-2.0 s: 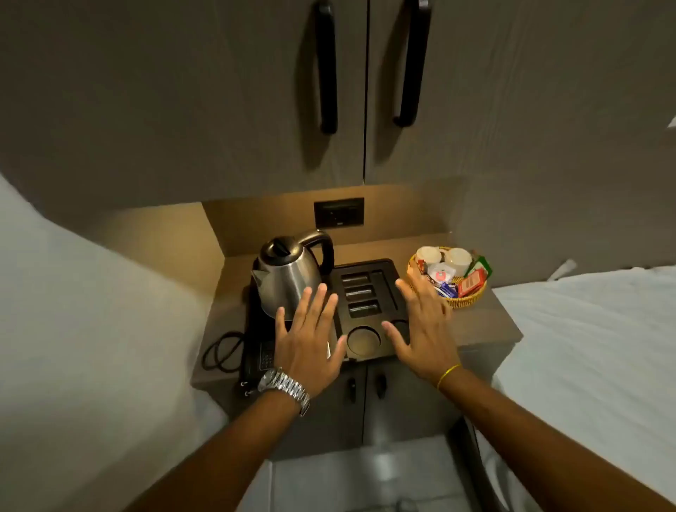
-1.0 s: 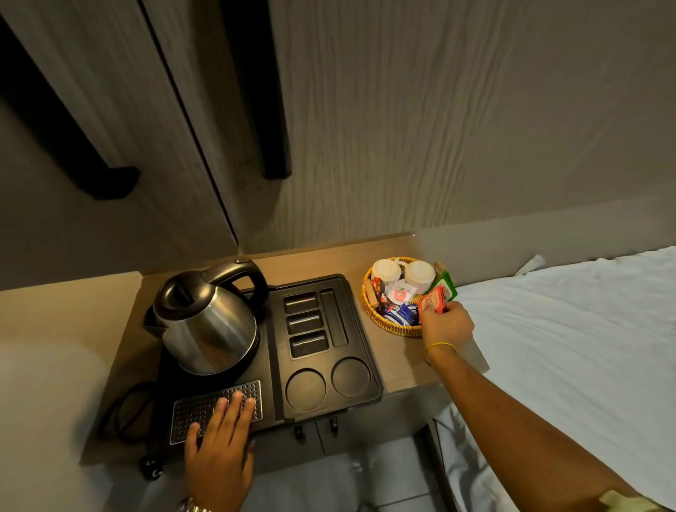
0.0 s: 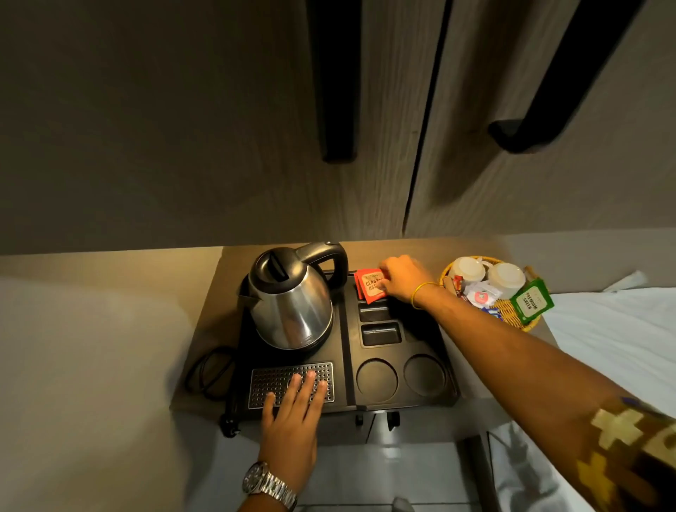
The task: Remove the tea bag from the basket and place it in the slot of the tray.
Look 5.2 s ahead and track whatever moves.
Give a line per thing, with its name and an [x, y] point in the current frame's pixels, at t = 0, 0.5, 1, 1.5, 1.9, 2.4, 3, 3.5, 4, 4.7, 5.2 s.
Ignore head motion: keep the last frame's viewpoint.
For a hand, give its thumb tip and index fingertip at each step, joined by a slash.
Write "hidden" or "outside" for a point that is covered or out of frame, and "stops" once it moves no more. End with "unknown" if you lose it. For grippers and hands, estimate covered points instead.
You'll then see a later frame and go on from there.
green tea bag packet: [531, 302] [531, 302] [531, 302] [534, 295] [543, 278] [376, 304] stops
white sugar packets with orange logo: [482, 296] [482, 296] [482, 296] [482, 296] [482, 296] [482, 296] [482, 296] [482, 296] [481, 296] [389, 328] [375, 335]
left hand: [307, 470]/[319, 393] [308, 474]/[320, 400] [313, 453]/[325, 390] [314, 454]/[325, 393] [318, 454]/[321, 402] [312, 468]/[323, 396] [309, 463]/[323, 395] [314, 451]/[323, 395] [320, 444]/[322, 391] [313, 454]/[323, 392] [311, 450]/[319, 392]
right hand: [380, 283]/[382, 276] [373, 292]/[373, 277] [450, 264]/[457, 260] [528, 303]/[541, 295] [538, 281]/[542, 274] [383, 302]/[379, 291] [388, 297]/[392, 276] [488, 296]/[489, 287] [483, 298]/[490, 295] [395, 321]/[394, 319] [384, 346]/[373, 326]

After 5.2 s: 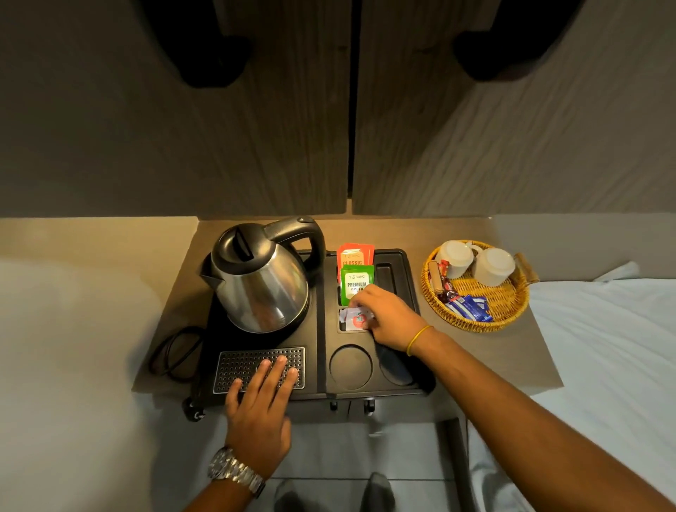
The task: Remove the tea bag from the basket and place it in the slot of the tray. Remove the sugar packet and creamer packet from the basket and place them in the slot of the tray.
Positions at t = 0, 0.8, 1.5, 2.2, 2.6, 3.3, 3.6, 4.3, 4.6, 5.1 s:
blue creamer packet: [475, 308] [468, 303] [443, 286] [389, 308] stops
red-brown sachets: [445, 276] [445, 276] [445, 276] [445, 276] [445, 276] [449, 275] [452, 275] [466, 255] [403, 275] [388, 268]
left hand: [281, 433]/[293, 375] [281, 418]/[289, 368] [284, 416]/[291, 369] [283, 417]/[293, 369] [281, 418]/[293, 370] [285, 415]/[291, 369] [284, 413]/[289, 369] [285, 415]/[292, 368] stops
right hand: [363, 330]/[353, 308] [465, 311]/[474, 295] [435, 299]/[442, 281] [396, 298]/[407, 285] [461, 293]/[463, 280] [448, 276]/[443, 278] [441, 279]/[439, 285] [453, 268]/[448, 270] [401, 284]/[401, 293] [389, 278]/[393, 287]

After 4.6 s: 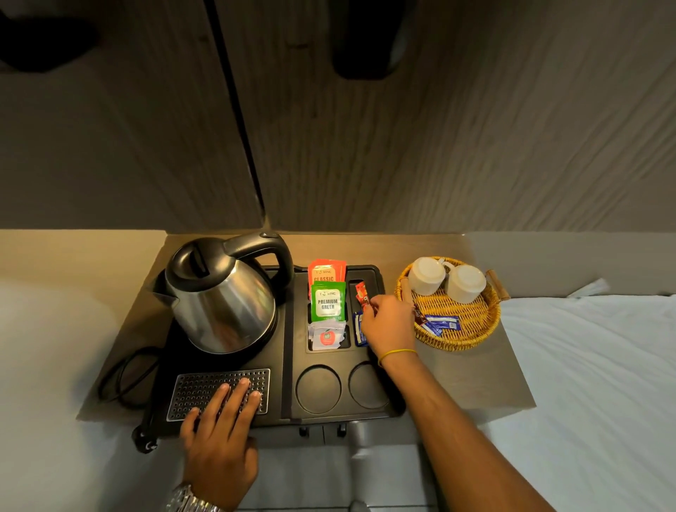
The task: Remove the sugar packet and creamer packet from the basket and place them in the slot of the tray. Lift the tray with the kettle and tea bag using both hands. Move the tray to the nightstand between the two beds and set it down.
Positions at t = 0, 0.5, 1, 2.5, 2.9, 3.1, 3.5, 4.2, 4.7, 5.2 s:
red-brown sachets: [362, 295] [351, 287] outside stops
black compartment tray: [283, 346] [283, 346] [283, 346] [285, 390] [282, 375] [287, 388] outside hidden hidden hidden
left hand: [243, 450]/[254, 394] [243, 451]/[255, 396] [213, 414]/[197, 375] [157, 398]/[164, 427] [105, 406]/[131, 434] [101, 417]/[126, 459] [302, 456]/[289, 506] unknown
right hand: [369, 302]/[370, 312] [358, 297]/[362, 306] [380, 373]/[397, 351] [402, 382]/[398, 413] [427, 356]/[418, 381] [451, 376]/[444, 419] outside unknown

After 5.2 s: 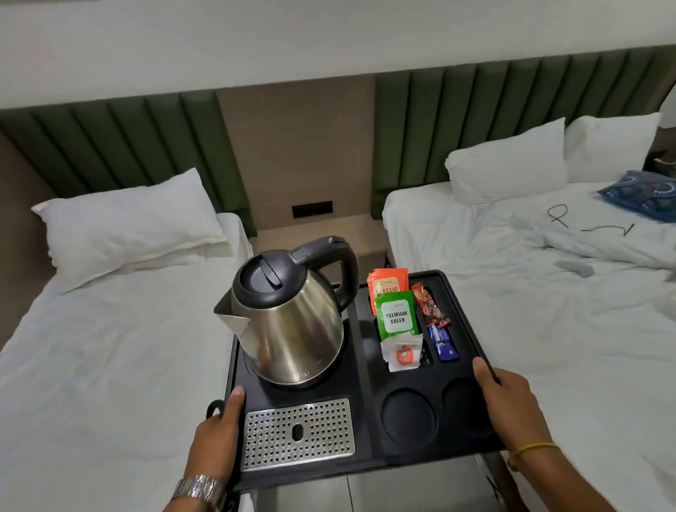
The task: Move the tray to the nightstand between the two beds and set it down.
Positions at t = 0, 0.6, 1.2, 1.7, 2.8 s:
black compartment tray: [357, 375] [317, 246] [307, 234] [310, 241] [313, 241]
left hand: [238, 386]/[249, 429] [247, 252]/[256, 277] [268, 235]/[265, 249] [279, 244]/[278, 249] [282, 247]/[279, 253]
right hand: [477, 360]/[493, 398] [387, 236]/[392, 255] [345, 225]/[347, 237] [343, 237]/[343, 244] [345, 238]/[346, 243]

